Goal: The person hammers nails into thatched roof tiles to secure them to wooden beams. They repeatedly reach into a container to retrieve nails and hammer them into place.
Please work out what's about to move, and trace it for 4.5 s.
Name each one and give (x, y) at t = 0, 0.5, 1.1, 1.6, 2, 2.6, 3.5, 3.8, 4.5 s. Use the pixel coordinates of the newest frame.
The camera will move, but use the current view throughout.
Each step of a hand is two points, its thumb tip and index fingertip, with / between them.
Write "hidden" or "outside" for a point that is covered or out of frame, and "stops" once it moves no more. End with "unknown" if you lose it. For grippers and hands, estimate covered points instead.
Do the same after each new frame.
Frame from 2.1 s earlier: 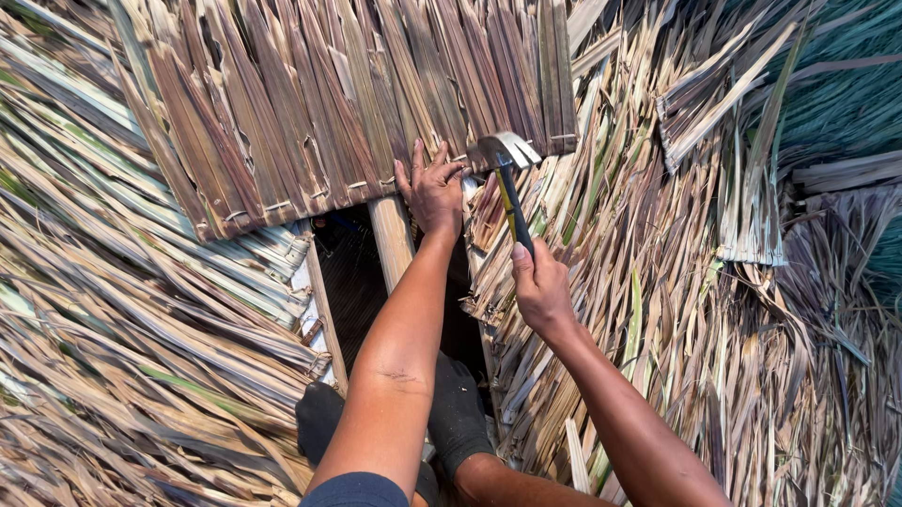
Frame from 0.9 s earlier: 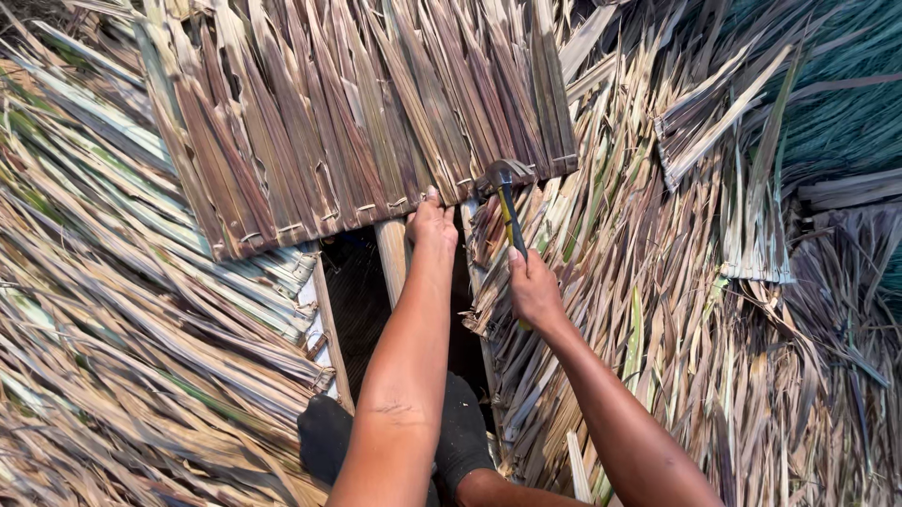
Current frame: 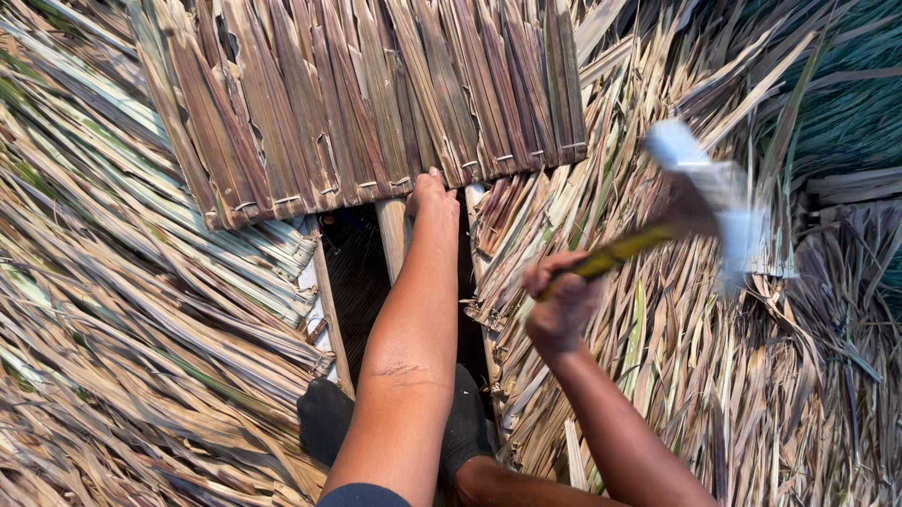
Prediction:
claw hammer with yellow and black handle: (641, 239) (495, 218) (458, 231) outside outside outside (361, 229) (324, 229) (346, 211)
stitched palm thatch panel: (366, 96) (366, 88) (351, 69) (351, 69) (351, 69) (351, 69) (351, 69) (351, 69) (366, 62)
left hand: (432, 174)/(428, 182) (427, 177)/(428, 179) (356, 198)/(357, 192) outside outside outside (294, 202)/(293, 196) (302, 205)/(302, 201) (253, 200)/(255, 211)
right hand: (578, 278)/(560, 262) (496, 256)/(503, 273) (469, 274)/(488, 285) outside outside outside (384, 261)/(408, 264) (350, 271)/(373, 280) (366, 244)/(397, 261)

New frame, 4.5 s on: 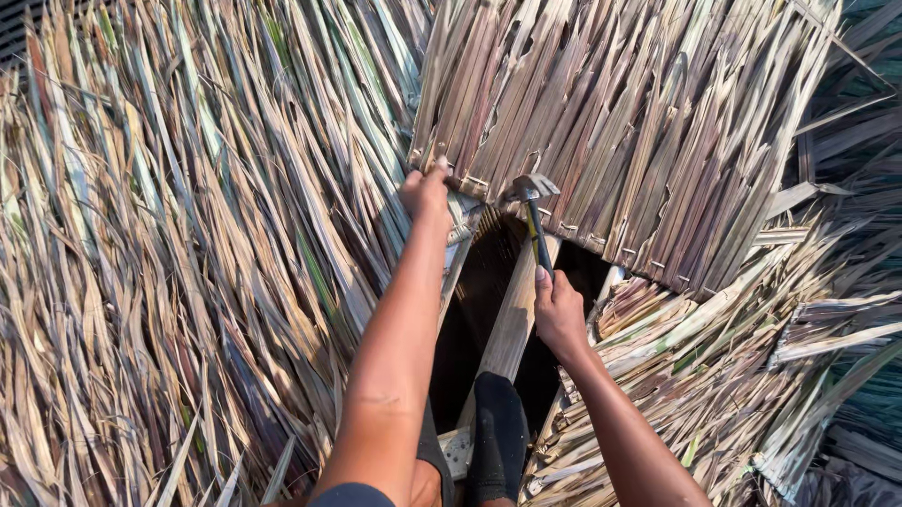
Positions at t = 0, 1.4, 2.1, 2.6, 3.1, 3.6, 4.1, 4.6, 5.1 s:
claw hammer with yellow and black handle: (537, 230) (547, 255) (529, 242) outside outside outside outside outside hidden
stitched palm thatch panel: (620, 127) (618, 116) (585, 150) stops
left hand: (443, 167)/(437, 176) (441, 157)/(428, 171) (403, 164)/(397, 172) unknown
right hand: (540, 267)/(547, 293) (536, 281)/(539, 274) (540, 289)/(546, 316) outside outside outside outside outside unknown

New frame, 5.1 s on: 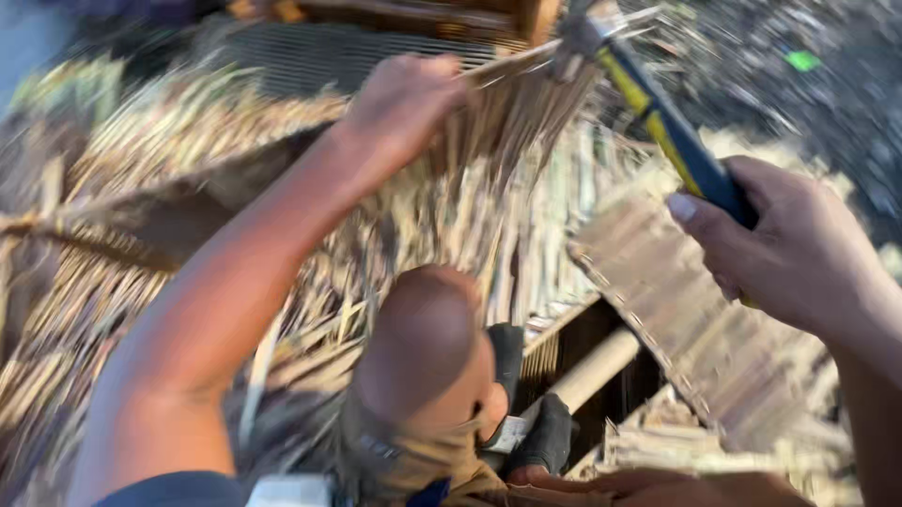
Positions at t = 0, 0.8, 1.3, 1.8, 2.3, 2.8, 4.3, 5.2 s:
claw hammer with yellow and black handle: (651, 113) (692, 408) (718, 411) (693, 427) (711, 452) (698, 436) (752, 434) (772, 481)
stitched palm thatch panel: (366, 169) (732, 302) (721, 300) (726, 308) (726, 308) (726, 308) (675, 303) (672, 303)
left hand: (439, 126)/(452, 108) (616, 339)/(615, 336) (615, 309)/(616, 305) (625, 340)/(625, 336) (668, 398)/(674, 401) (669, 397)/(678, 400) (641, 376)/(632, 373) (636, 380)/(627, 373)
right hand: (675, 214)/(704, 226) (665, 425)/(663, 436) (704, 437)/(689, 449) (673, 448)/(661, 463) (685, 464)/(672, 469) (680, 457)/(664, 465) (716, 455)/(697, 458) (718, 465)/(696, 467)

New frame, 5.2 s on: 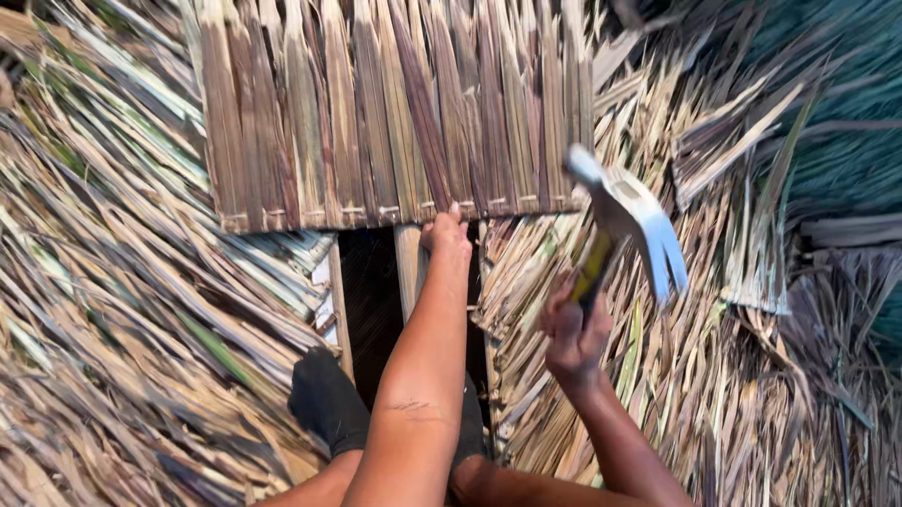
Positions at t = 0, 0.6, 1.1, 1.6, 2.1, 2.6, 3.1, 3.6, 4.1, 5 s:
claw hammer with yellow and black handle: (603, 246) (455, 262) hidden outside outside outside outside (342, 281) (359, 294) (372, 230)
left hand: (456, 209)/(445, 211) (313, 221)/(317, 209) outside outside outside outside outside (433, 393)/(437, 384) (443, 400)/(448, 398) (333, 222)/(335, 217)
right hand: (555, 300)/(546, 305) (478, 300)/(502, 304) unknown

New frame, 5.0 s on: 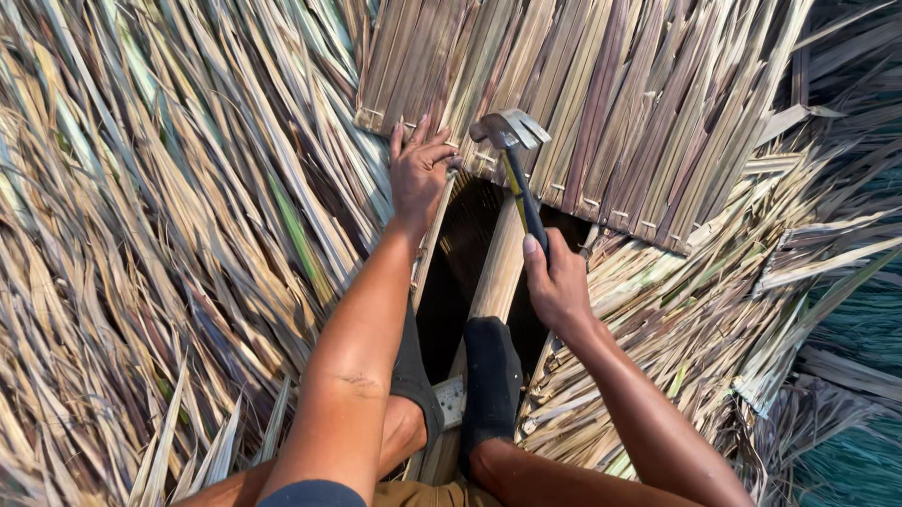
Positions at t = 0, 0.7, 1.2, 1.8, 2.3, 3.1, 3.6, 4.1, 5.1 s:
claw hammer with yellow and black handle: (520, 190) (521, 206) (530, 200) (518, 146) (645, 120) (520, 272) (530, 328) (487, 304) outside
stitched palm thatch panel: (585, 99) (591, 98) (594, 89) (601, 78) (575, 86) (595, 324) stops
left hand: (455, 158)/(459, 153) (407, 132)/(398, 141) (409, 130)/(401, 129) (411, 129)/(399, 141) (405, 131)/(396, 141) (401, 159)/(391, 144) (270, 350)/(273, 331) (373, 388)/(371, 374) outside
right hand: (526, 238)/(534, 251) (521, 246)/(527, 268) (530, 238)/(538, 258) (531, 215)/(534, 230) (575, 225)/(565, 234) (530, 315)/(539, 334) (551, 386)/(571, 400) (521, 364)/(547, 371) outside

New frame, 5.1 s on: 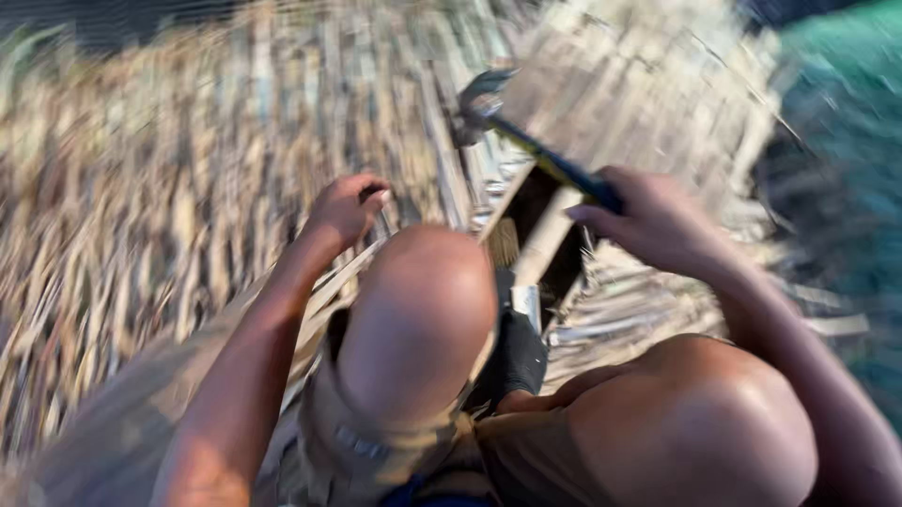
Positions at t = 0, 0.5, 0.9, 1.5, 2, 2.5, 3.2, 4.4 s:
claw hammer with yellow and black handle: (538, 152) outside outside outside outside outside outside (691, 179)
stitched palm thatch panel: hidden outside outside outside outside (203, 484) (256, 182) (624, 103)
left hand: (385, 195)/(386, 188) outside outside outside outside outside (232, 49)/(254, 31) (586, 128)/(586, 125)
right hand: (566, 211)/(595, 205) outside outside outside outside outside outside/(727, 8) (679, 210)/(673, 224)

